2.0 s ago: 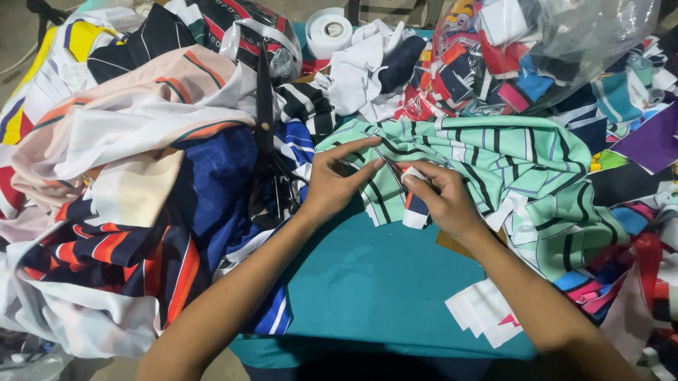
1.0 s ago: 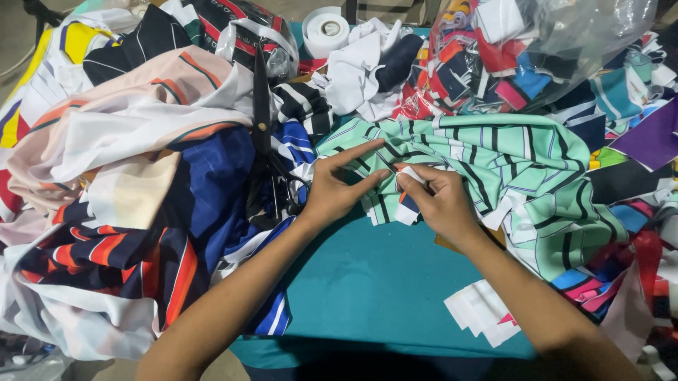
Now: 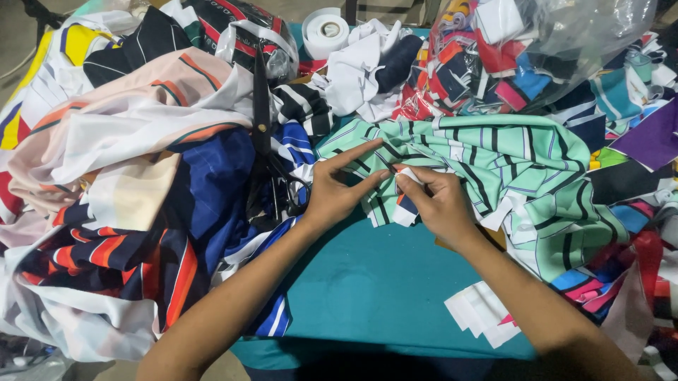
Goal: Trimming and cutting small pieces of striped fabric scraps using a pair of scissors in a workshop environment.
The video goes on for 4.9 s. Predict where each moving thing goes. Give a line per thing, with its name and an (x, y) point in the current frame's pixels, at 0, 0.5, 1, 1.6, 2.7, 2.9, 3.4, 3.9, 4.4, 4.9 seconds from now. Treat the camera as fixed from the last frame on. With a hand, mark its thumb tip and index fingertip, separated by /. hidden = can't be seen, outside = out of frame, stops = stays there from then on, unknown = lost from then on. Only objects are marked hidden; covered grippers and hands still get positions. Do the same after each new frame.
left hand: (389, 174)/(380, 136) (390, 176)/(381, 137) (389, 176)/(380, 137) (391, 179)/(384, 139) (390, 178)/(386, 137) (389, 176)/(385, 136) (385, 169)/(381, 133) (380, 162)/(374, 126) (386, 171)/(380, 134) (388, 170)/(379, 133)

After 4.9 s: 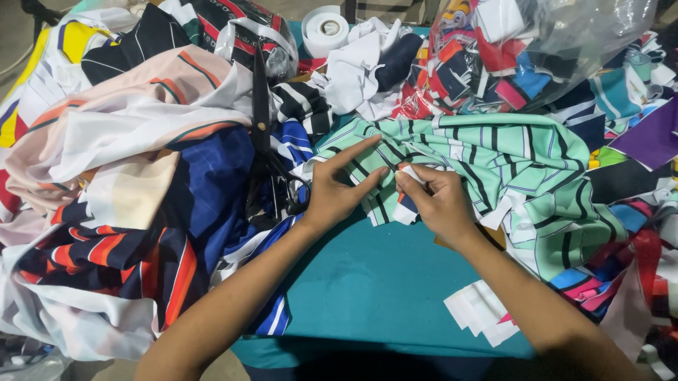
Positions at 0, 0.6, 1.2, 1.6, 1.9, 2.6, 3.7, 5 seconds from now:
left hand: (388, 169)/(380, 131) (390, 171)/(382, 133) (389, 172)/(380, 131) (390, 173)/(381, 131) (393, 177)/(385, 134) (393, 178)/(384, 130) (396, 187)/(387, 130) (395, 195)/(386, 134)
right hand: (401, 175)/(395, 169) (403, 172)/(394, 169) (401, 172)/(393, 179) (401, 171)/(393, 178) (400, 173)/(393, 181) (400, 172)/(395, 183) (405, 174)/(402, 193) (404, 175)/(403, 194)

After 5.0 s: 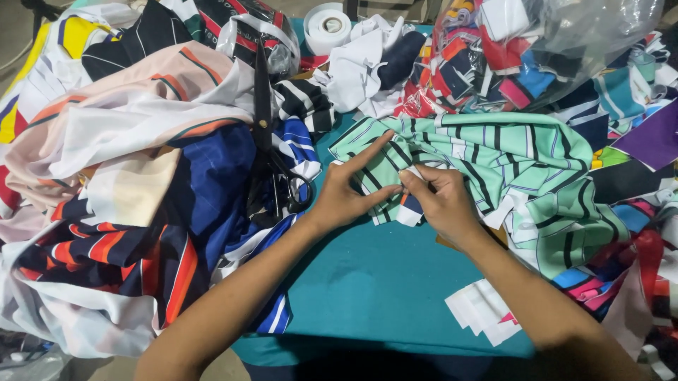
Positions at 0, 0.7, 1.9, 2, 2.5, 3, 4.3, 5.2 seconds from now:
left hand: (397, 194)/(389, 132) (400, 198)/(392, 130) (392, 172)/(374, 112) (374, 153)/(365, 113) (376, 154)/(361, 110) (377, 154)/(380, 130) (382, 158)/(373, 126) (379, 157)/(372, 123)
right hand: (407, 174)/(405, 193) (411, 172)/(410, 196) (407, 169)/(397, 179) (403, 168)/(394, 169) (402, 173)/(406, 155) (406, 173)/(408, 172) (403, 177)/(407, 169) (405, 168)/(396, 166)

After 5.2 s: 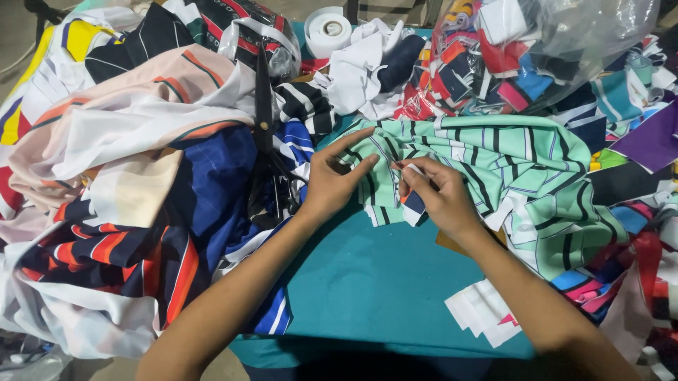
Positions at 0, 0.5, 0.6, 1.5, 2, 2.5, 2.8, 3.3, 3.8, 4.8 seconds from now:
left hand: (379, 159)/(373, 125) (383, 163)/(372, 123) (383, 164)/(372, 123) (388, 169)/(373, 123) (387, 170)/(370, 121) (385, 166)/(366, 119) (386, 166)/(366, 118) (389, 170)/(369, 121) (390, 173)/(370, 121) (394, 179)/(375, 122)

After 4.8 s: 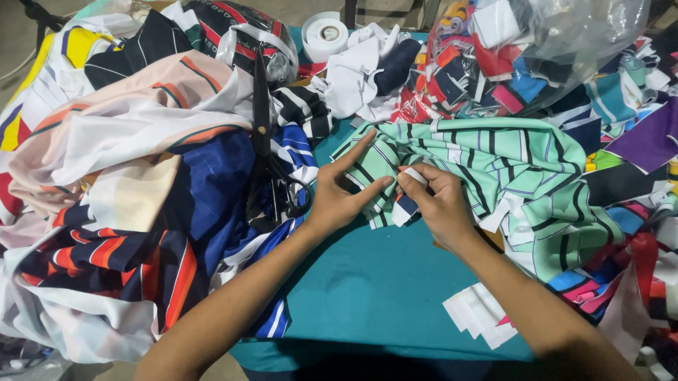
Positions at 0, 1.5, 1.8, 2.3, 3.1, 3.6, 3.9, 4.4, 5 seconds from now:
left hand: (390, 181)/(371, 125) (389, 181)/(375, 126) (387, 178)/(373, 124) (384, 176)/(370, 123) (383, 174)/(359, 115) (383, 173)/(359, 114) (391, 183)/(371, 120) (391, 185)/(373, 123) (388, 181)/(364, 118)

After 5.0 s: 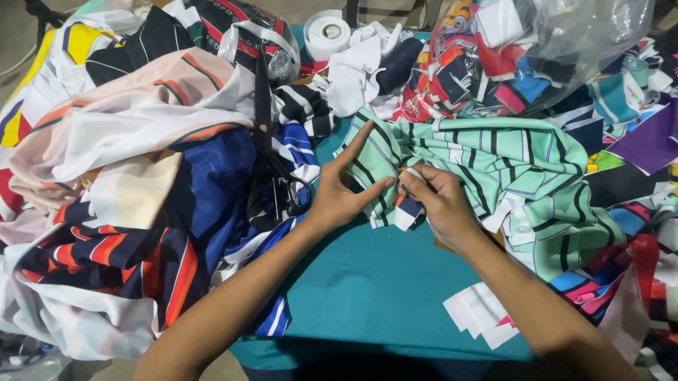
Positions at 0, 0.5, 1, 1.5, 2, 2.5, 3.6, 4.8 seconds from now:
left hand: (390, 180)/(366, 117) (391, 182)/(367, 118) (391, 184)/(368, 120) (393, 185)/(370, 119) (394, 188)/(373, 122) (396, 191)/(378, 124) (401, 196)/(386, 130) (380, 164)/(364, 118)

